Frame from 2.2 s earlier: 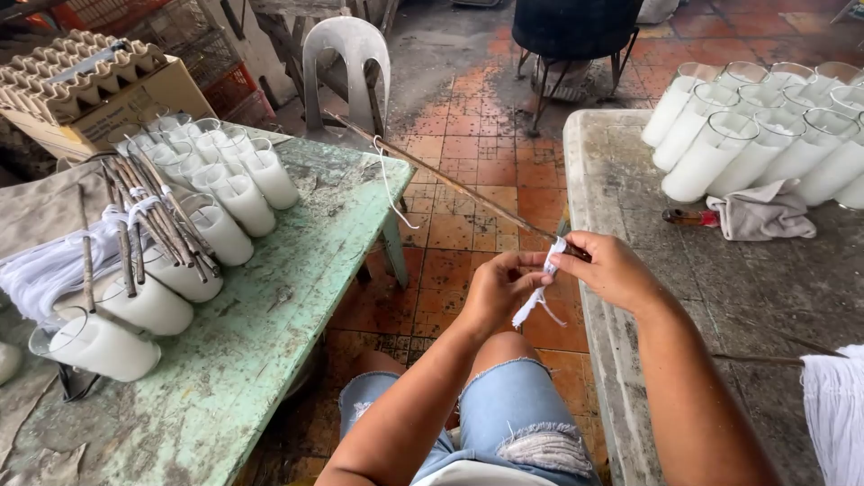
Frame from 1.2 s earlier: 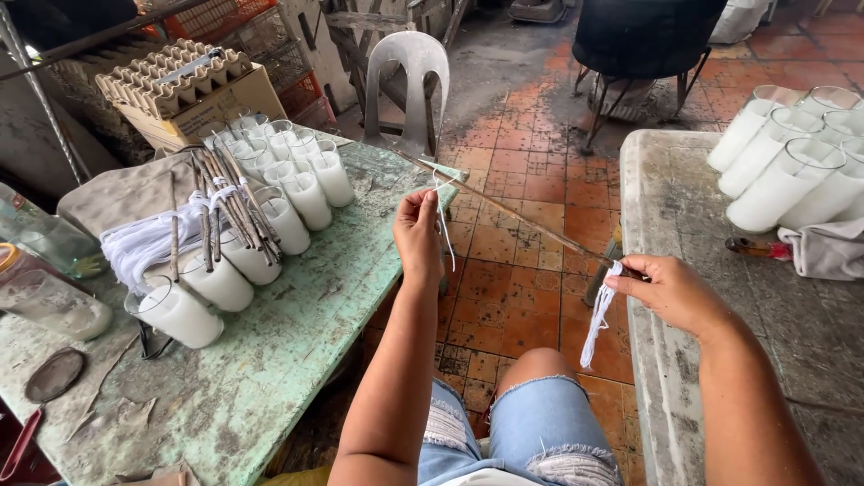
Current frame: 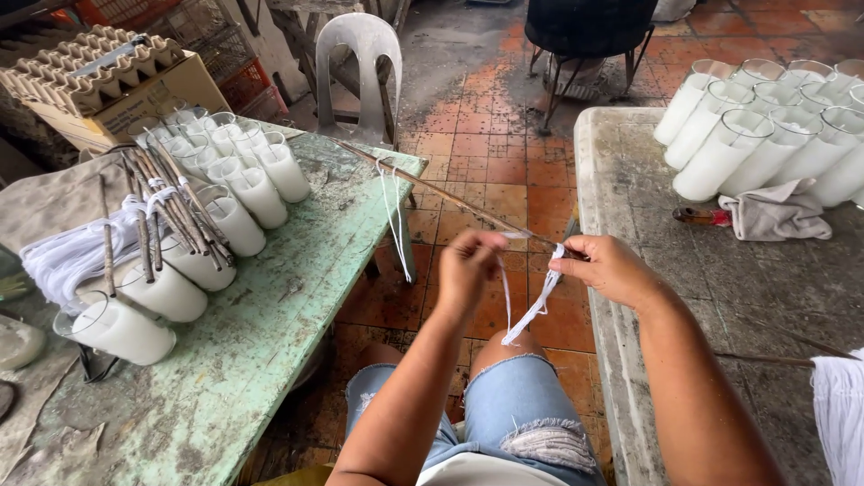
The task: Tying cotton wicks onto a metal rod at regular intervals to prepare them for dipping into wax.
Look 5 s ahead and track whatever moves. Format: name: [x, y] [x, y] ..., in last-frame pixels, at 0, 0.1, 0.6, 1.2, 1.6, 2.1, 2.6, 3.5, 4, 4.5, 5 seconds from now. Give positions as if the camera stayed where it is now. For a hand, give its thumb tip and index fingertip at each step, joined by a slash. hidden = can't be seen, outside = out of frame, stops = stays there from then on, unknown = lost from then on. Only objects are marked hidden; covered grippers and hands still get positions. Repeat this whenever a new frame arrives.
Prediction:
thin brown rod: [459, 201] [463, 203] [466, 208] [461, 191] [460, 200] [469, 190] [483, 180] [469, 189] [473, 196] [469, 184] [469, 180]
bunch of white cotton wicks: [543, 293] [544, 296] [547, 295] [543, 290] [531, 291] [525, 285] [568, 285] [518, 273] [532, 297] stops
left hand: [502, 240]/[504, 243] [442, 212]/[446, 219] [423, 225]/[427, 223] [544, 278]/[539, 268] [484, 226]/[488, 233] [446, 251]/[452, 246] [533, 273]/[532, 273] [453, 203]/[458, 208] [456, 313]/[459, 303] [551, 277]/[549, 265] [540, 258]/[535, 257]
right hand: [553, 263]/[557, 270] [557, 264]/[560, 272] [558, 271]/[558, 273] [553, 261]/[552, 267] [552, 261]/[553, 269] [570, 262]/[566, 264] [571, 255]/[572, 263] [565, 263]/[565, 269] stops

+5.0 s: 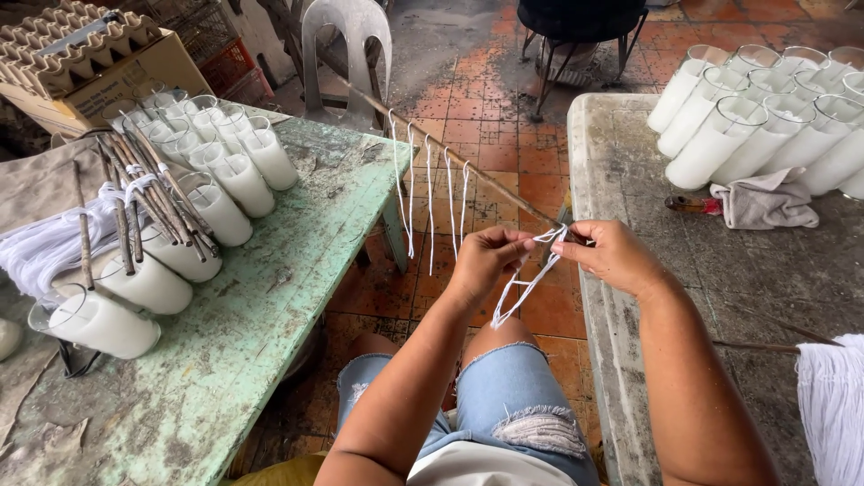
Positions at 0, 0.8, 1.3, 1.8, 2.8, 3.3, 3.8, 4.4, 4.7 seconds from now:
thin brown rod: [466, 163] [470, 169] [478, 171] [470, 188] [466, 155] [454, 167] [458, 174] [450, 161] [457, 151]
bunch of white cotton wicks: [532, 279] [528, 276] [536, 278] [535, 273] [536, 271] [526, 281] [467, 229] stops
left hand: [537, 243]/[532, 242] [463, 196]/[467, 200] [421, 310]/[428, 315] [558, 254]/[549, 249] [544, 256]/[535, 241] [495, 214]/[499, 218] [429, 300]/[437, 309] [554, 250]/[549, 247] [539, 236]/[536, 238]
right hand: [556, 248]/[562, 259] [565, 249]/[565, 255] [564, 250]/[562, 254] [555, 252]/[556, 260] [561, 247]/[560, 255] [558, 252]/[557, 257] [566, 237]/[560, 239] [552, 241]/[552, 241] [551, 240]/[551, 238]

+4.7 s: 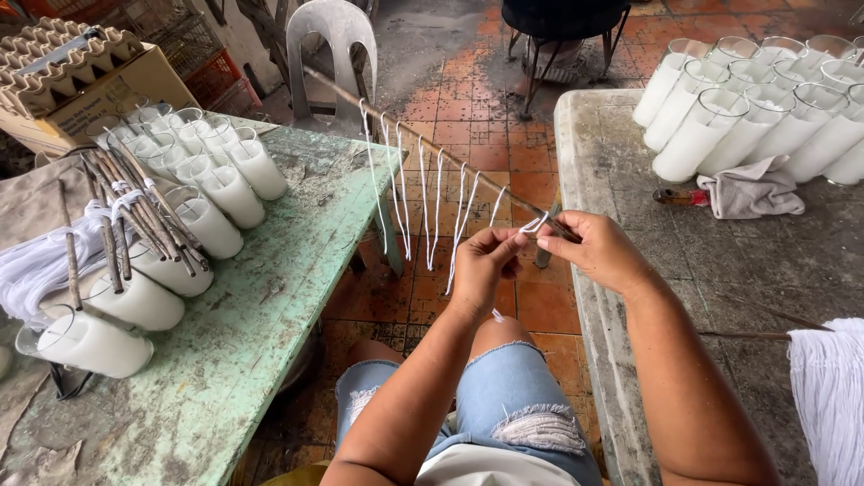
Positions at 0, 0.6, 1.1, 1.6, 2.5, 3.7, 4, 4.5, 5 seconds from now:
thin brown rod: [440, 154] [436, 136] [427, 162] [435, 159] [435, 173] [504, 148] [503, 164] [457, 182] [385, 183]
bunch of white cotton wicks: [456, 227] [451, 212] [446, 226] [453, 228] [437, 235] [488, 196] [492, 188] [466, 221] [390, 219]
left hand: [526, 236]/[523, 237] [535, 243]/[531, 246] [505, 221]/[508, 229] [521, 238]/[531, 244] [534, 239]/[530, 236] [492, 276]/[494, 285] [536, 222]/[533, 232] [438, 250]/[433, 250] [355, 251]/[349, 253]
right hand: [538, 238]/[538, 237] [537, 239]/[538, 236] [537, 247]/[539, 248] [534, 236]/[530, 220] [532, 243]/[532, 247] [575, 221]/[579, 180] [540, 236]/[558, 198] [511, 248]/[542, 222] [509, 252]/[537, 222]

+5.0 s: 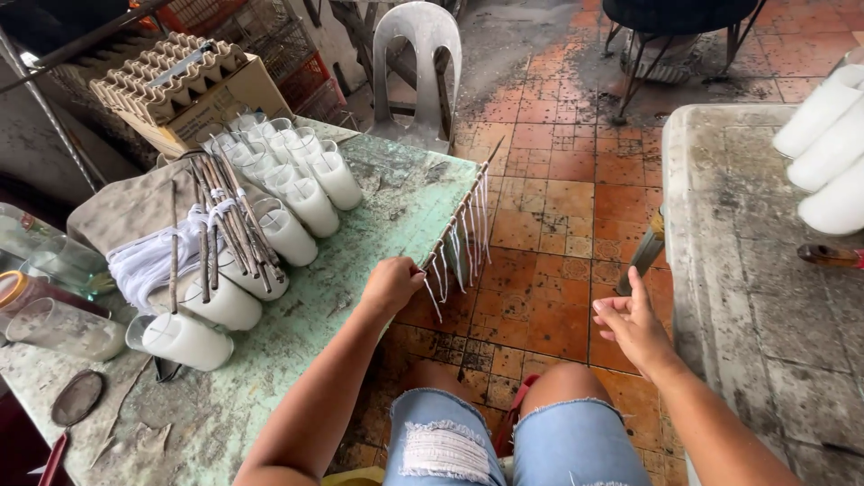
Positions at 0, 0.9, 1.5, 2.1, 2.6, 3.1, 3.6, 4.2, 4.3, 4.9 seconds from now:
thin brown rod: [462, 207] [376, 206] [361, 206] [350, 226] stops
thin brown rod: [174, 247] [174, 247] [174, 247] [174, 247] [163, 238] [28, 150] [557, 147] [509, 268] [509, 281] [509, 253]
bunch of white cotton wicks: [463, 243] [417, 224] [408, 224] [395, 238] stops
bunch of white cotton wicks: hidden hidden hidden hidden [124, 257] [52, 215] [488, 273] [545, 340] [528, 349] [550, 318]
left hand: [425, 277]/[418, 277] [346, 266]/[344, 273] [328, 260]/[328, 262] [262, 241]/[266, 244] [161, 282]/[158, 289] [90, 245]/[89, 228] [541, 315]/[542, 316] [484, 240]/[529, 236] [482, 263]/[542, 265] [569, 316]/[586, 321]
right hand: [596, 304]/[634, 271] [597, 314]/[625, 277] [595, 316]/[616, 282] [589, 315]/[613, 286] [583, 319]/[614, 290] [577, 317]/[590, 286] [579, 307]/[558, 287] [671, 357]/[667, 338] [667, 355]/[668, 339] [682, 326]/[676, 303]

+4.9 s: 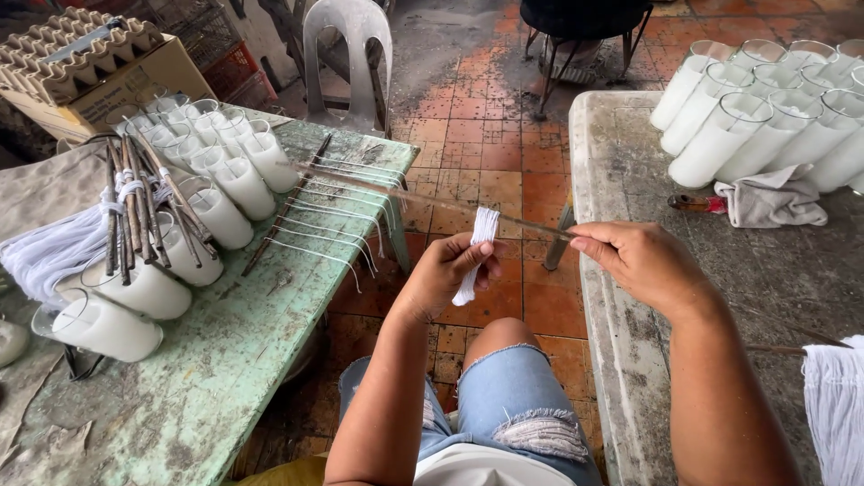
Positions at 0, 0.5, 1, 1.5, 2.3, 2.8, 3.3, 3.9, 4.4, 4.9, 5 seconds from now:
thin brown rod: [439, 204] [445, 135] [444, 115] [457, 175] [476, 170] [506, 163] [507, 136] [492, 156] [498, 169] [508, 168] [507, 177]
bunch of white cotton wicks: [475, 252] [535, 302] [540, 254] [550, 263] [559, 284] [580, 283] [570, 267] [557, 271] [566, 277] [571, 271] [568, 263]
left hand: [490, 245]/[505, 251] [552, 262]/[544, 253] [531, 249]/[532, 248] [469, 196]/[462, 203] [351, 126]/[352, 130] [417, 212]/[411, 203] [587, 251]/[582, 234] [508, 184]/[510, 192] [402, 131]/[405, 136] [433, 231]/[430, 225] [435, 262]/[432, 259]
right hand: [578, 245]/[574, 231] [547, 244]/[542, 244] [542, 245]/[544, 246] [574, 247]/[572, 245] [592, 249]/[589, 246] [610, 243]/[606, 243] [591, 231]/[590, 232] [590, 242]/[588, 244] [593, 250]/[593, 249] [601, 251]/[597, 254] [598, 252]/[598, 259]

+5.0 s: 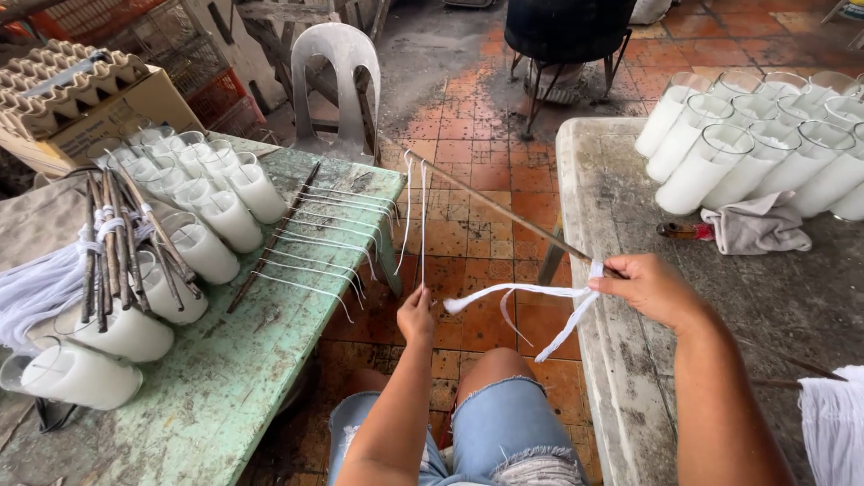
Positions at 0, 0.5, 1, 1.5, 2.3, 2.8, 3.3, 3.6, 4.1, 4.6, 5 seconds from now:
thin brown rod: [497, 208] [481, 197] [471, 198] [483, 201] [495, 228] [491, 228] [481, 215] [472, 196] [472, 192] [466, 204] [479, 211]
bunch of white cotton wicks: [560, 296] [563, 312] [549, 308] [556, 311] [563, 315] [562, 323] [558, 317] [550, 310] [551, 315] [546, 319] [547, 305]
left hand: [426, 291]/[423, 287] [570, 302]/[563, 294] [504, 225]/[510, 234] [415, 183]/[418, 188] [414, 247]/[413, 215] [418, 223]/[417, 191] [450, 238]/[453, 213] [562, 295]/[556, 279] [543, 276]/[542, 278] [508, 246]/[510, 252] [417, 192]/[420, 198]
right hand: [589, 284]/[590, 291] [577, 280]/[587, 292] [567, 285]/[577, 295] [580, 289]/[590, 298] [577, 292]/[586, 299] [574, 293]/[581, 300] [576, 293]/[587, 298] [568, 291]/[577, 297] [565, 286]/[567, 293] [563, 292]/[571, 300] [566, 287]/[573, 297]

